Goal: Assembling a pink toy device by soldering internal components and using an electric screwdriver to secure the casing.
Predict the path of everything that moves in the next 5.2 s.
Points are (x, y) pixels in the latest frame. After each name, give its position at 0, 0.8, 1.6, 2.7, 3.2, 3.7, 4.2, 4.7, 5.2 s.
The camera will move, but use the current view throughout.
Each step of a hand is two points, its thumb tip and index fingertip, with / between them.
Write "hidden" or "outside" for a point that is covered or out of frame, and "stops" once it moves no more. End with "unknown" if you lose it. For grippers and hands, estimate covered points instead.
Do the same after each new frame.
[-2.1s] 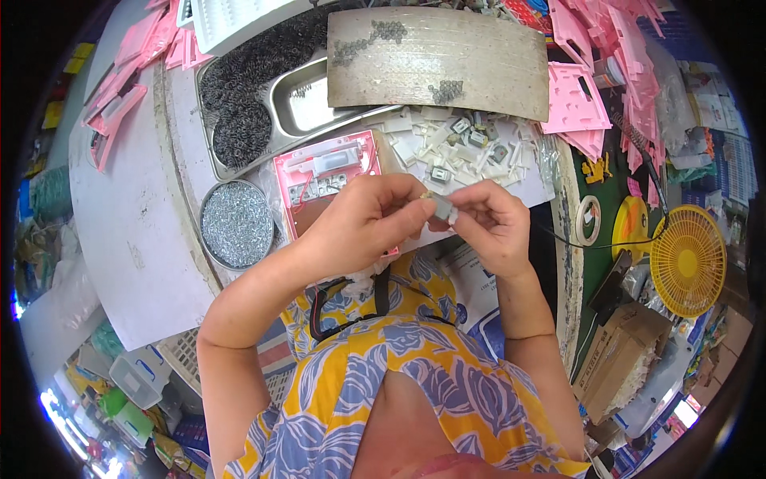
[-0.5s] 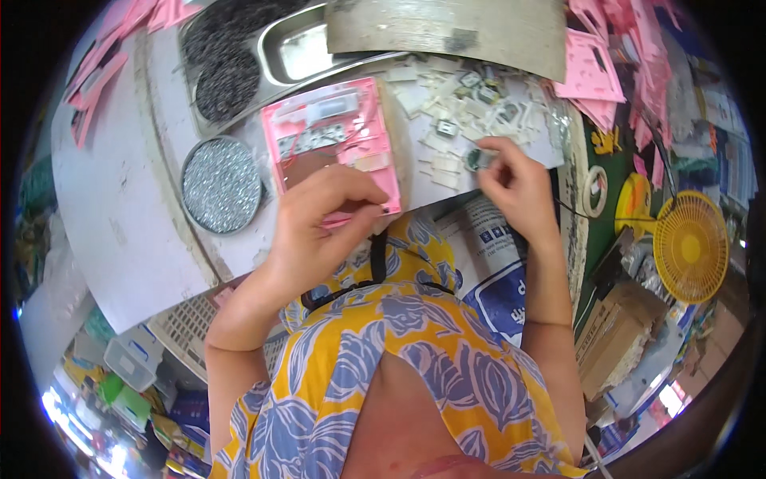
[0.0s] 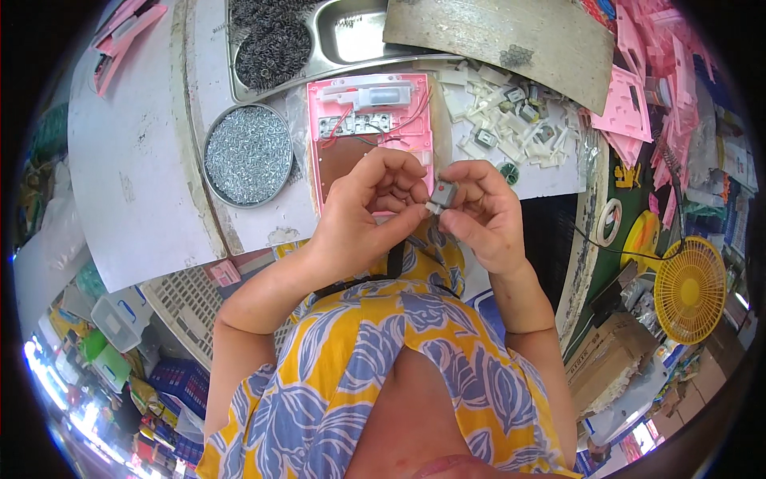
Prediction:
small silver motor: (442, 195) (431, 209) (437, 197) (414, 125) stops
black soldering iron: (674, 192) (674, 192) (674, 192) (674, 192) (674, 192) (674, 192) (674, 192) (669, 181) (667, 177)
left hand: (419, 211)/(418, 171) (408, 215)/(404, 197) (382, 184)/(384, 175) (354, 130)/(350, 128) (372, 121)/(371, 106) (373, 169)/(381, 159) (360, 142)/(348, 108) (408, 145)/(412, 131) (378, 130)/(379, 125)
right hand: (441, 220)/(440, 172) (425, 223)/(432, 197) (436, 209)/(440, 189) (426, 136)/(424, 113) (399, 141)/(400, 123) (407, 144)/(414, 139) (417, 146)/(421, 138) (434, 152)/(439, 140) (676, 186)/(673, 187)

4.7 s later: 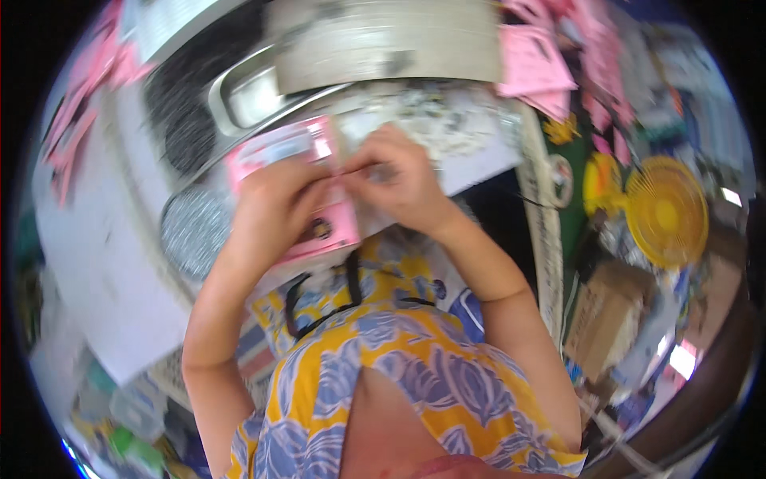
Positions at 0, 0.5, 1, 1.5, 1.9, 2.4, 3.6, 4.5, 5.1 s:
black soldering iron: (605, 115) (610, 115) (465, 137) (301, 151) (440, 180) (416, 209) (425, 203) (398, 197) (414, 197)
left hand: (324, 184)/(324, 170) (293, 180)/(292, 175) (299, 172)/(304, 169) (297, 174)/(304, 173) (319, 175)/(313, 164) (320, 179)/(316, 166) stops
right hand: (350, 181)/(351, 170) (621, 120)/(618, 122) (446, 160)/(465, 118) (312, 171)/(317, 110) (415, 168)/(442, 142) (399, 209)/(411, 187) (414, 206)/(425, 183) (391, 200)/(397, 178) (405, 199)/(417, 175)

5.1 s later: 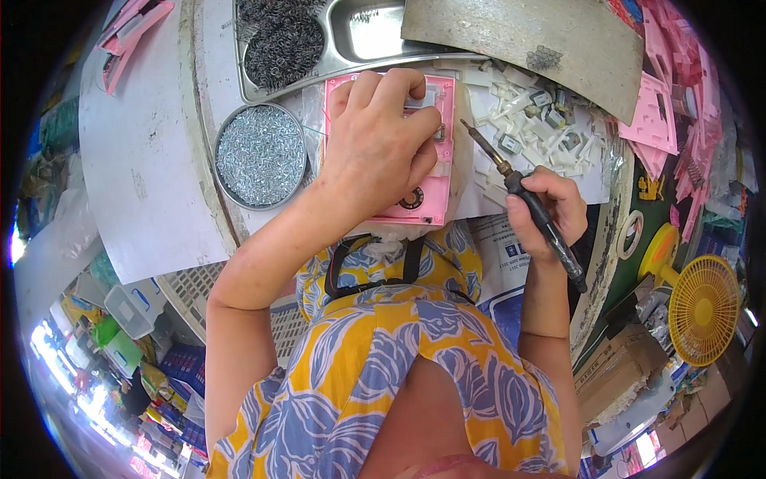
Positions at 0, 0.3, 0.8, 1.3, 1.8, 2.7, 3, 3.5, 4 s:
black soldering iron: (533, 206) (540, 204) (553, 199) (507, 141) (451, 107) (509, 188) (502, 190) (494, 188) (490, 190)
left hand: (426, 142)/(427, 129) (423, 142)/(428, 129) (333, 147)/(333, 131) (401, 128)/(399, 126) (407, 138)/(406, 135) (389, 118)/(375, 115) stops
right hand: (505, 198)/(526, 179) (512, 197)/(535, 178) (527, 190)/(551, 173) (461, 154)/(497, 95) (417, 123)/(428, 61) (484, 190)/(500, 158) (476, 190)/(488, 164) (468, 185)/(479, 162) (465, 182)/(473, 163)

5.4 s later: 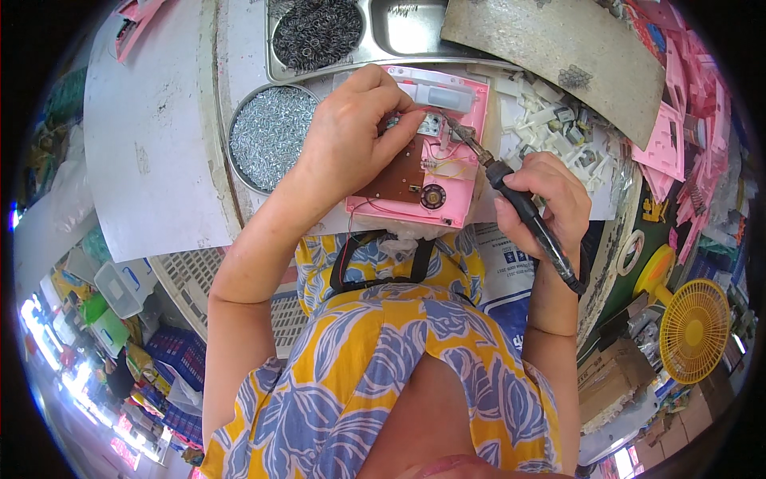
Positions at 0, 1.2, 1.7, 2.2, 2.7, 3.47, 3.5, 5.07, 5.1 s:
black soldering iron: (521, 204) (515, 206) (518, 205) (510, 197) (509, 193) (520, 206) (521, 206) (564, 220) (565, 222)
left hand: (414, 115)/(404, 108) (412, 113)/(402, 109) (419, 118)/(403, 115) (421, 117)/(408, 112) (420, 115)/(408, 112) (422, 114)/(408, 112) (422, 114)/(408, 112) (432, 182)/(429, 157) (438, 195)/(435, 169)
right hand: (497, 194)/(510, 178) (495, 195)/(506, 181) (497, 194)/(511, 181) (490, 189)/(499, 174) (487, 183)/(496, 169) (499, 195)/(513, 184) (500, 196)/(514, 186) (544, 216)/(563, 204) (548, 219)/(567, 207)

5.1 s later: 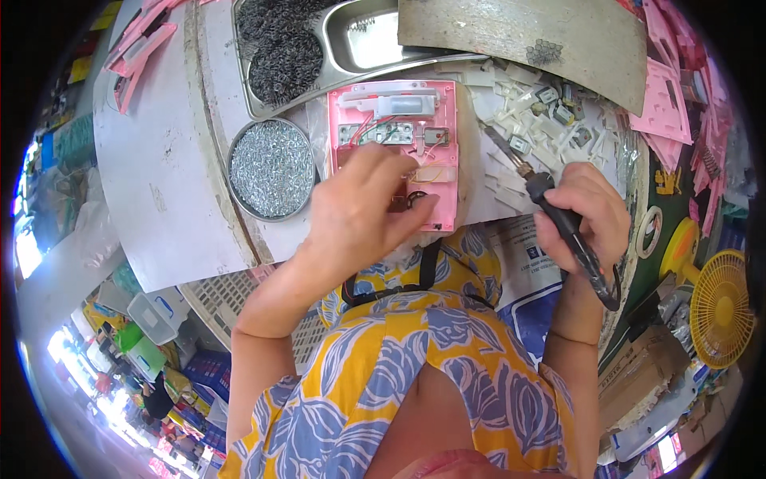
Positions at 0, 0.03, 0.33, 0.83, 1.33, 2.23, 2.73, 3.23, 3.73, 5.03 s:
black soldering iron: (555, 208) (556, 213) (548, 229) (542, 226) (522, 266) (495, 249) (513, 259) (498, 256) (494, 254) (689, 181)
left hand: (418, 189)/(408, 165) (427, 201)/(418, 176) (443, 188)/(440, 164) (419, 192)/(430, 182) (416, 192)/(425, 183) (418, 192)/(425, 183) (413, 198)/(428, 189) (406, 203)/(427, 194) (407, 205)/(424, 193) (396, 199)/(409, 184)
right hand: (535, 208)/(549, 191) (541, 210)/(555, 194) (537, 216)/(553, 199) (536, 219)/(553, 201) (531, 266)/(542, 245) (502, 249)/(509, 224) (529, 261)/(539, 235) (510, 261)/(516, 234) (503, 256)/(510, 230) (700, 215)/(687, 183)

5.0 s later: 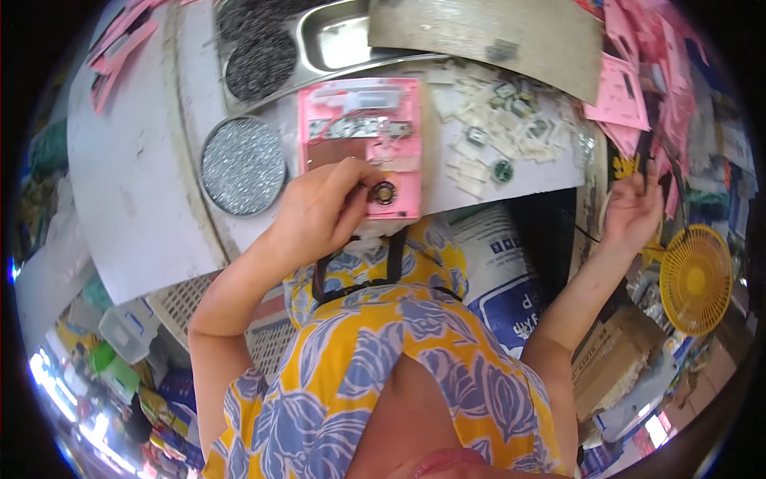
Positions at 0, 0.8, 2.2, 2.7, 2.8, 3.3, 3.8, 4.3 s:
black soldering iron: (643, 156) (674, 163) (674, 163) (674, 163) (674, 163) (674, 163) hidden hidden
pink plastic cover: (618, 93) (618, 93) (618, 93) (618, 93) (618, 93) (617, 97) (666, 119) (537, 161)
left hand: (361, 192)/(373, 177) (375, 152)/(395, 125) (357, 157)/(369, 144) (350, 158)/(368, 142) (340, 153)/(362, 136) (333, 158)/(367, 137) (360, 207)/(394, 139) (344, 186)/(382, 118)
right hand: (659, 189)/(644, 162) (430, 170)/(435, 151) (435, 126)/(438, 132) (412, 133)/(426, 141) (410, 134)/(424, 140) (630, 76)/(645, 70) (707, 127)/(712, 115) (630, 119)/(623, 61)

